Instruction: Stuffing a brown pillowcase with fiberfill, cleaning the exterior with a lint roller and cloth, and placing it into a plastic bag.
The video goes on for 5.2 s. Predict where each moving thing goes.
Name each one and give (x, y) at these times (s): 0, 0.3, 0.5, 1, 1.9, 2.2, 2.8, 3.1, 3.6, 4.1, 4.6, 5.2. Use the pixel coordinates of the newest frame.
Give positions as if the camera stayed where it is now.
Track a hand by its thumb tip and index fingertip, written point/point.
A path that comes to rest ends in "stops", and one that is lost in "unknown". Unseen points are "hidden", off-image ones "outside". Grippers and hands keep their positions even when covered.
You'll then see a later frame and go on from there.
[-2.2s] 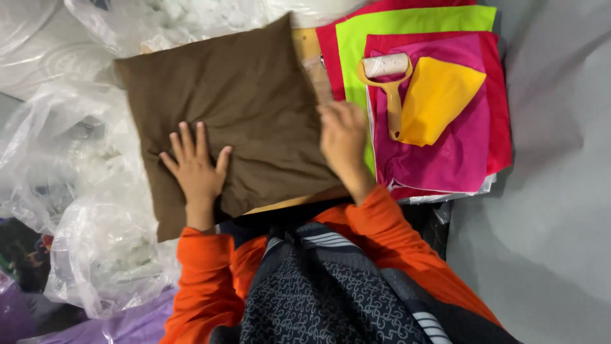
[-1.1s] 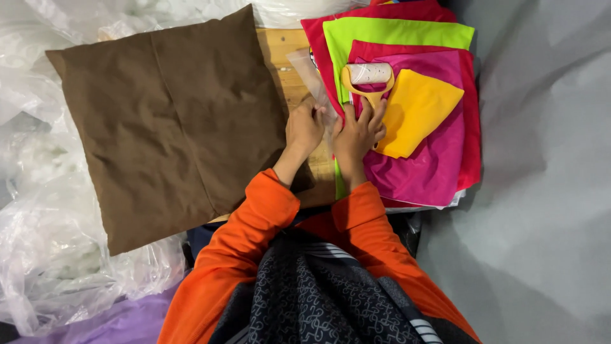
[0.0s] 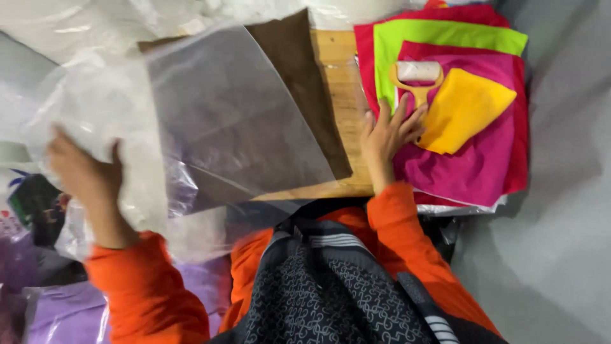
brown pillow: (246, 113) (241, 119) (251, 127) (333, 138) (326, 132) (326, 132) (326, 132) (326, 132) (326, 132) (326, 132) (341, 126) (347, 116)
clear plastic zip bag: (229, 124) (223, 133) (240, 142) (299, 146) (205, 104) (214, 90) (233, 114) (238, 111) (237, 106) (226, 107) (214, 98) (216, 104)
left hand: (117, 142)/(54, 128) (271, 182)/(238, 143) (257, 185)/(242, 148) (227, 168)/(206, 147) (106, 134)/(117, 125) (206, 159)/(204, 152) (274, 184)/(264, 165) (287, 177)/(277, 161) (274, 165)/(269, 160) (191, 133)/(188, 128) (220, 128)/(197, 102) (215, 147)/(234, 125)
right hand: (369, 113)/(381, 104) (306, 144)/(325, 117) (314, 150)/(325, 123) (378, 164)/(388, 156) (368, 151)/(374, 148) (283, 193)/(279, 182) (293, 149)/(306, 130) (294, 147)/(317, 131) (286, 151)/(315, 132) (291, 156)/(314, 129) (293, 154)/(293, 129) (347, 116)/(368, 78)

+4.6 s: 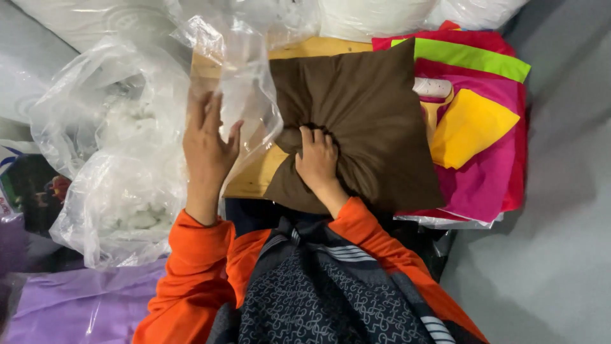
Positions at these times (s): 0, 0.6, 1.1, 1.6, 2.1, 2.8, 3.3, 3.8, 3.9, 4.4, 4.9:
brown pillow: (351, 130) (357, 121) (386, 138) (345, 144) (321, 141) (307, 162) (292, 187) (307, 169) (310, 171) (318, 151) (321, 159)
clear plastic zip bag: (234, 91) (233, 97) (247, 70) (241, 89) (216, 62) (215, 90) (223, 102) (277, 89) (274, 84) (267, 68) (277, 78)
left hand: (237, 121)/(218, 93) (228, 140)/(249, 120) (269, 94)/(272, 75) (281, 122)/(290, 88) (226, 109)/(249, 60) (259, 136)/(266, 94) (269, 142)/(286, 100) (255, 168)/(234, 132) (243, 158)/(215, 138) (256, 153)/(263, 130) (255, 165)/(247, 115)
right hand: (300, 154)/(303, 129) (357, 121)/(382, 86) (378, 147)/(361, 142) (327, 167)/(295, 136) (313, 155)/(286, 140) (297, 184)/(300, 131) (285, 150)/(274, 142) (324, 142)/(337, 123) (329, 160)/(344, 138) (297, 145)/(292, 122) (291, 155)/(303, 143)

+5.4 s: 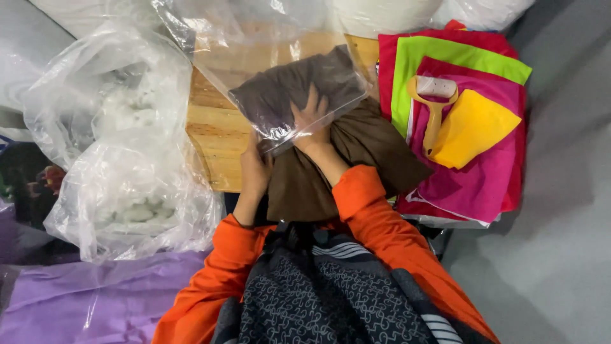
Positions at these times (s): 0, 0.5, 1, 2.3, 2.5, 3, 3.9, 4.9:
brown pillow: (320, 134) (303, 87) (314, 154) (262, 72) (261, 69) (257, 69) (272, 88) (293, 104)
clear plastic zip bag: (277, 62) (261, 29) (287, 88) (253, 58) (252, 54) (253, 69) (267, 86) (293, 104)
left hand: (271, 153)/(255, 124) (278, 154)/(252, 117) (258, 198)/(243, 151) (277, 174)/(285, 144) (288, 163)/(278, 113) (294, 127)/(275, 85) (360, 158)/(359, 111) (312, 177)/(295, 130)
right hand: (292, 123)/(290, 103) (261, 84)/(267, 44) (283, 153)/(298, 134) (213, 55)/(232, 7) (238, 62)/(236, 35) (234, 61)/outside (366, 113)/(385, 100) (329, 226)/(329, 195)

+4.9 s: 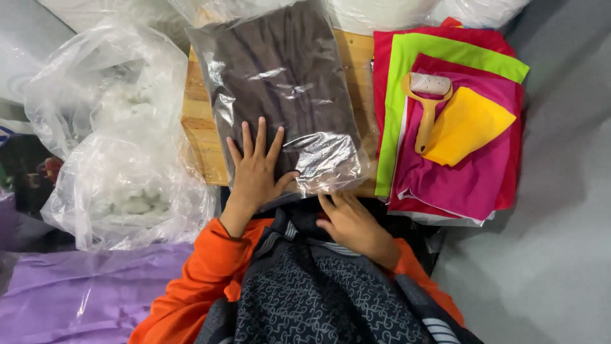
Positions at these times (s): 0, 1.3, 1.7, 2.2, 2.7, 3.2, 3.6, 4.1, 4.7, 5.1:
brown pillow: (282, 103) (272, 89) (272, 89) (276, 100) (299, 101) (299, 105) (298, 101) (297, 96) (298, 103) (290, 106)
clear plastic zip bag: (282, 103) (272, 89) (272, 89) (276, 100) (299, 103) (299, 107) (298, 103) (297, 98) (297, 108) (290, 110)
yellow cloth: (466, 125) (466, 125) (466, 125) (466, 125) (466, 125) (466, 125) (466, 125) (466, 125) (469, 127) (492, 84)
left hand: (299, 175)/(283, 129) (292, 107)/(278, 77) (291, 108)/(276, 78) (273, 112)/(259, 92) (204, 91)/(225, 79) (308, 67)/(298, 37) (302, 70)/(292, 48) (302, 65)/(292, 43) (320, 131)/(307, 99) (305, 161)/(275, 122)
right hand: (317, 224)/(318, 194) (291, 94)/(294, 67) (289, 91)/(292, 69) (341, 139)/(338, 124) (247, 188)/(246, 136) (310, 70)/(309, 40) (305, 78)/(302, 54) (302, 70)/(302, 48) (447, 132)/(504, 133) (490, 104)/(530, 82)

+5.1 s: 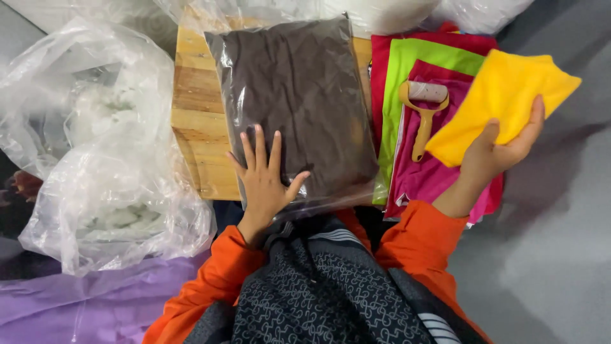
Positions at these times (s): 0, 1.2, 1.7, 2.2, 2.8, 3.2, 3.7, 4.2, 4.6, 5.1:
brown pillow: (294, 115) (286, 109) (294, 107) (298, 108) (295, 111) (292, 114) (290, 116) (332, 126) (302, 125) (301, 115)
clear plastic zip bag: (294, 119) (286, 113) (294, 111) (299, 112) (295, 115) (293, 119) (289, 121) (333, 130) (302, 129) (301, 118)
yellow cloth: (501, 100) (355, 45) (285, 41) (268, 138) (291, 155) (363, 139) (325, 201) (431, 137) (358, 128) (302, 103)
left hand: (309, 172)/(278, 132) (314, 182)/(266, 138) (314, 181)/(269, 137) (301, 176)/(274, 146) (314, 180)/(269, 141) (268, 170)/(222, 153) (313, 176)/(294, 119) (315, 175)/(304, 141) (304, 171)/(277, 133) (314, 170)/(275, 130)
right hand: (498, 120)/(539, 101) (355, 56)/(360, 33) (301, 61)/(280, 33) (278, 150)/(264, 138) (300, 168)/(289, 149) (366, 133)/(376, 112) (347, 163)/(339, 152) (434, 136)/(458, 120) (355, 135)/(368, 104) (316, 127)/(299, 106)

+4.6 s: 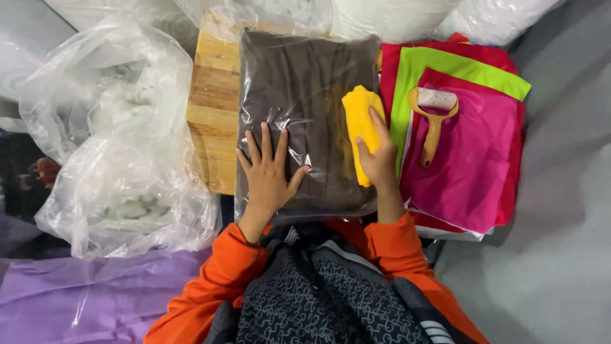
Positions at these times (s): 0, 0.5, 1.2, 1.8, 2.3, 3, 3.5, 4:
brown pillow: (309, 124) (308, 113) (307, 113) (309, 116) (311, 118) (306, 124) (229, 167) outside
clear plastic zip bag: (309, 128) (308, 117) (307, 117) (309, 120) (310, 122) (306, 128) (233, 170) outside
yellow cloth: (364, 129) (312, 107) (313, 57) (317, 114) (293, 153) (473, 138) (463, 150) (463, 150)
left hand: (309, 169)/(284, 130) (319, 170)/(283, 129) (319, 171)/(281, 128) (318, 174)/(282, 129) (314, 171)/(280, 131) (255, 145)/(230, 131) (203, 222)/(157, 194) outside
right hand: (361, 136)/(374, 106) (324, 129)/(307, 107) (325, 75)/(307, 54) (322, 138)/(314, 111) (307, 173)/(291, 155) (437, 141)/(448, 130) (311, 169)/(315, 141) outside/(90, 334)

